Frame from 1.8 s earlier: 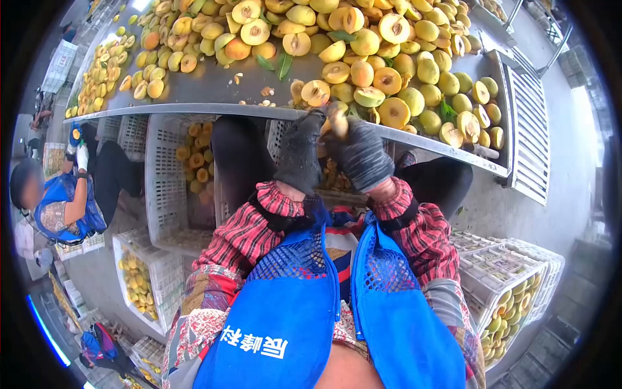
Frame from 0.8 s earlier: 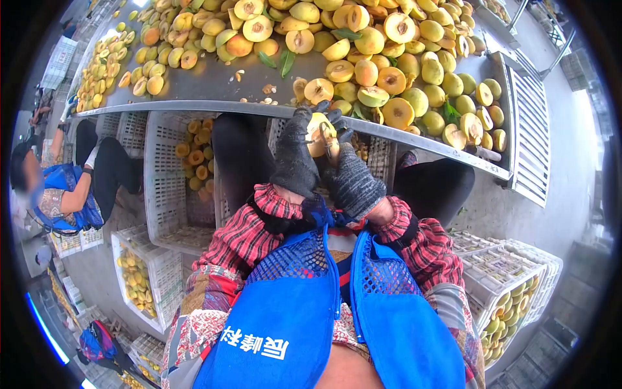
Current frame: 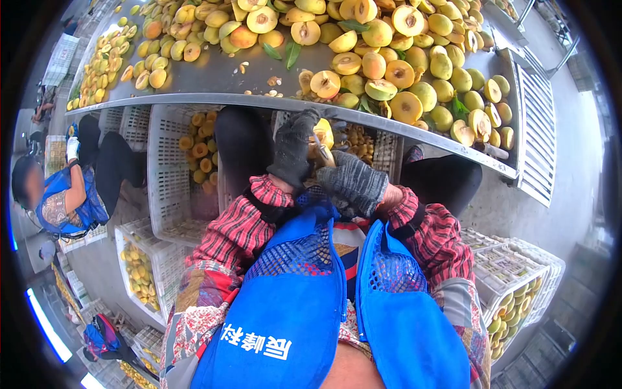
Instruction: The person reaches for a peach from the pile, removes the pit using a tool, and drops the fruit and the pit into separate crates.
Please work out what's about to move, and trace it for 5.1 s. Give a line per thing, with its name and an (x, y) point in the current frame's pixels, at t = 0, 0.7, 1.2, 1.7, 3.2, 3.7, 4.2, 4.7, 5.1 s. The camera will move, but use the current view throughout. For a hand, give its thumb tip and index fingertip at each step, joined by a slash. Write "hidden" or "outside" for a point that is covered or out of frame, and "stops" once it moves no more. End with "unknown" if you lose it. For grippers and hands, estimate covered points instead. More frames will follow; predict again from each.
wooden-handled pitting tool: (324, 153) (317, 150) (335, 152) (347, 153) (332, 142) (327, 142) (324, 149) (352, 149) (358, 164)
yellow peach half: (322, 136) (315, 120) hidden hidden hidden hidden hidden hidden hidden
yellow peach half: (262, 20) (262, 20) (262, 20) (272, 14) (323, 129) (324, 130) (324, 134) (313, 130) (198, 132)
left hand: (326, 138)/(322, 115) (299, 115)/(298, 97) (194, 28)/(190, 32) (279, 10)/(271, 7) (322, 119)/(330, 105) (318, 116)/(326, 111) (316, 122)/(320, 116) (310, 119)/(315, 109) (195, 118)/(197, 118)
right hand: (318, 178)/(321, 175) (313, 177)/(307, 174) (348, 185)/(352, 185) (345, 174)/(347, 162) (326, 166)/(332, 150) (327, 175)/(325, 175) (327, 172)/(321, 173) (355, 173)/(343, 171) (355, 182)/(358, 175)

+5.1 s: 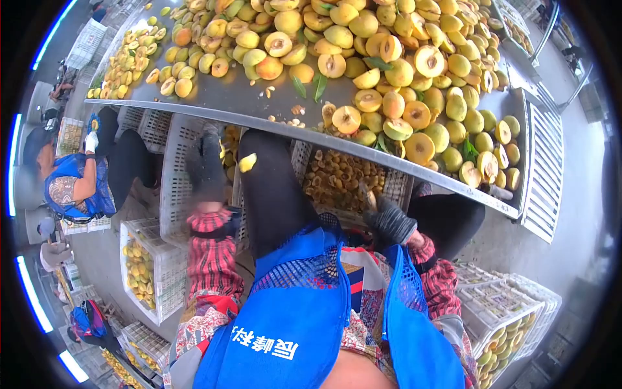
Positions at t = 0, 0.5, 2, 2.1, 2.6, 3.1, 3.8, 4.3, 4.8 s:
wooden-handled pitting tool: (369, 197) (366, 200) (369, 178) (369, 178) (360, 179) (349, 178) (344, 183) (344, 180) (363, 195)
yellow peach half: (278, 45) (281, 43) (349, 158) (350, 159) (353, 164) (347, 163) (341, 169) (347, 163) (238, 151)
left hand: (221, 138)/(223, 138) (283, 45)/(278, 30) (333, 123)/(364, 123) (333, 124)/(364, 123) (337, 133)/(366, 129) (355, 160)/(357, 144) (342, 160)/(345, 152) (338, 139)/(357, 137) (238, 138)/(235, 128)
right hand: (365, 214)/(368, 208) (363, 214)/(367, 207) (358, 196)/(366, 191) (358, 195)/(367, 191) (346, 193)/(354, 181) (340, 198)/(345, 191) (338, 211)/(341, 200) (355, 211)/(343, 206) (366, 219)/(366, 212)

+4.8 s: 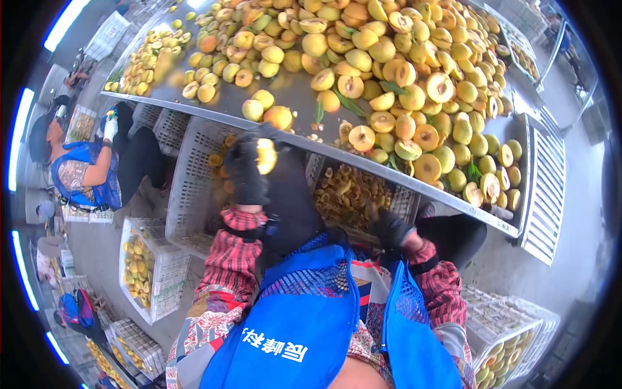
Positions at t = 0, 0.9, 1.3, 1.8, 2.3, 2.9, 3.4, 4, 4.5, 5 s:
wooden-handled pitting tool: (372, 211) hidden hidden hidden hidden hidden (420, 223) (418, 182) (417, 177) (529, 121)
yellow peach half: (253, 110) (249, 107) (225, 208) (207, 270) (214, 262) (215, 233) (386, 174) (390, 186) (396, 181) (402, 174)
left hand: (263, 144)/(262, 134) (246, 103)/(252, 90) (217, 205)/(226, 181) (200, 269)/(203, 252) (206, 260)/(213, 246) (204, 230)/(220, 205) (389, 167)/(402, 154) (387, 162)/(404, 164) (399, 155)/(423, 171) (427, 170)/(426, 165)
right hand: (374, 234)/(373, 228) (392, 239)/(394, 232) (379, 220)/(381, 214) (354, 208)/(355, 201) (365, 212)/(365, 205) (354, 235)/(353, 224) (410, 235)/(409, 227) (403, 191)/(402, 177) (400, 188)/(402, 168) (512, 135)/(516, 121)

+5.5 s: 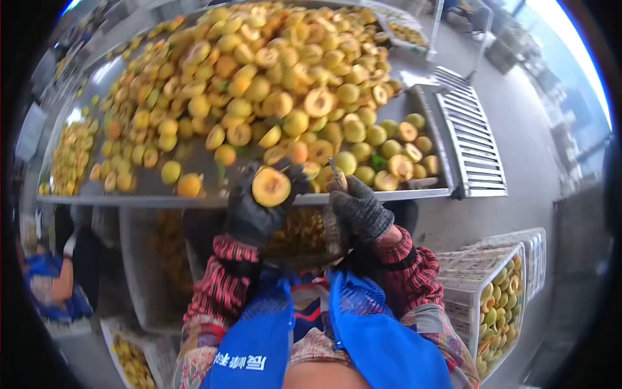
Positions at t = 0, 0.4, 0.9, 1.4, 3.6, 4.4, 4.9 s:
wooden-handled pitting tool: (338, 179) (375, 138) (379, 151) (324, 213) (306, 231) (294, 213) (287, 203)
yellow peach half: (271, 187) (270, 194) (296, 189) (293, 199) (255, 224) hidden hidden
yellow-green peach half: (171, 172) (171, 172) (171, 172) (171, 172) (171, 172) (171, 164) (253, 201)
left hand: (246, 164)/(285, 162) (255, 171)/(282, 167) (309, 177)/(307, 164) (278, 171)/(311, 171) (250, 218)/(245, 203) (171, 163)/(175, 157) (237, 187)/(252, 172)
right hand: (330, 196)/(331, 191) (371, 154)/(371, 153) (374, 165)/(371, 167) (321, 232)/(323, 217) (309, 249)/(300, 249) (298, 246)/(301, 240) (277, 221)/(279, 213)

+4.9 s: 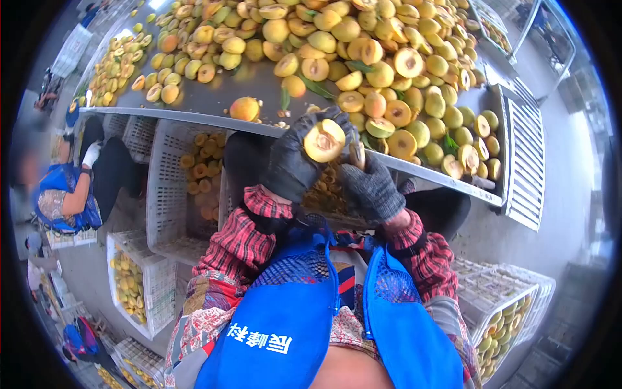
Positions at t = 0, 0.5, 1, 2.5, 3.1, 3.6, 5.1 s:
wooden-handled pitting tool: (358, 154) (376, 157) (358, 173) (333, 188) (330, 202) hidden (348, 173)
yellow-green peach half: (324, 141) (339, 154) (343, 161) (335, 174) (340, 187) (191, 159) hidden
orange-blushed peach half: (244, 109) (244, 109) (244, 109) (244, 109) (244, 109) (244, 109) (329, 157)
left hand: (310, 119)/(332, 109) (341, 133)/(352, 125) (354, 149)/(361, 135) (338, 163)/(338, 161) (337, 165)/(350, 169) (185, 143)/(187, 137) (331, 141)/(345, 127)
right hand: (341, 170)/(344, 163) (361, 174)/(370, 163) (353, 191)/(357, 179) (326, 205)/(330, 195) (327, 222)/(323, 219) (351, 220)/(352, 211) (343, 193)/(348, 180)

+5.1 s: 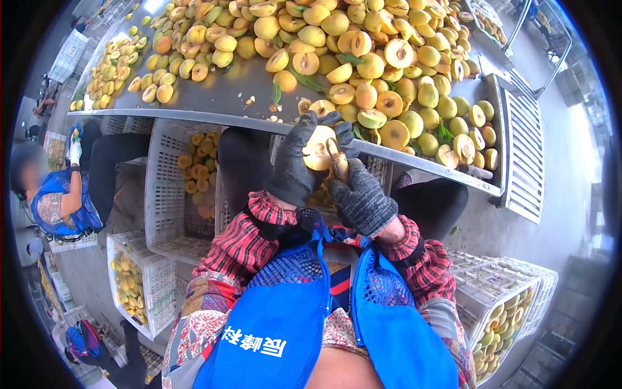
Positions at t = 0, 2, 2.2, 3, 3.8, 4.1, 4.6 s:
wooden-handled pitting tool: (338, 163) (354, 185) (355, 177) (359, 148) (372, 123) (360, 153) (336, 162)
orange-blushed peach half: (319, 148) (253, 138) hidden hidden hidden hidden hidden
yellow peach half: (277, 60) (277, 60) (277, 60) (293, 78) (345, 146) (321, 139) (321, 146)
left hand: (319, 131)/(333, 116) (251, 120)/(260, 116) (192, 109)/(191, 111) (296, 77)/(296, 72) (346, 145)/(360, 124) (321, 122)/(330, 110) (315, 127)/(329, 116)
right hand: (333, 183)/(339, 171) (351, 202)/(339, 197) (336, 212)/(333, 203) (351, 165)/(352, 159) (357, 149)/(362, 126) (350, 171)/(351, 160) (333, 180)/(336, 168)

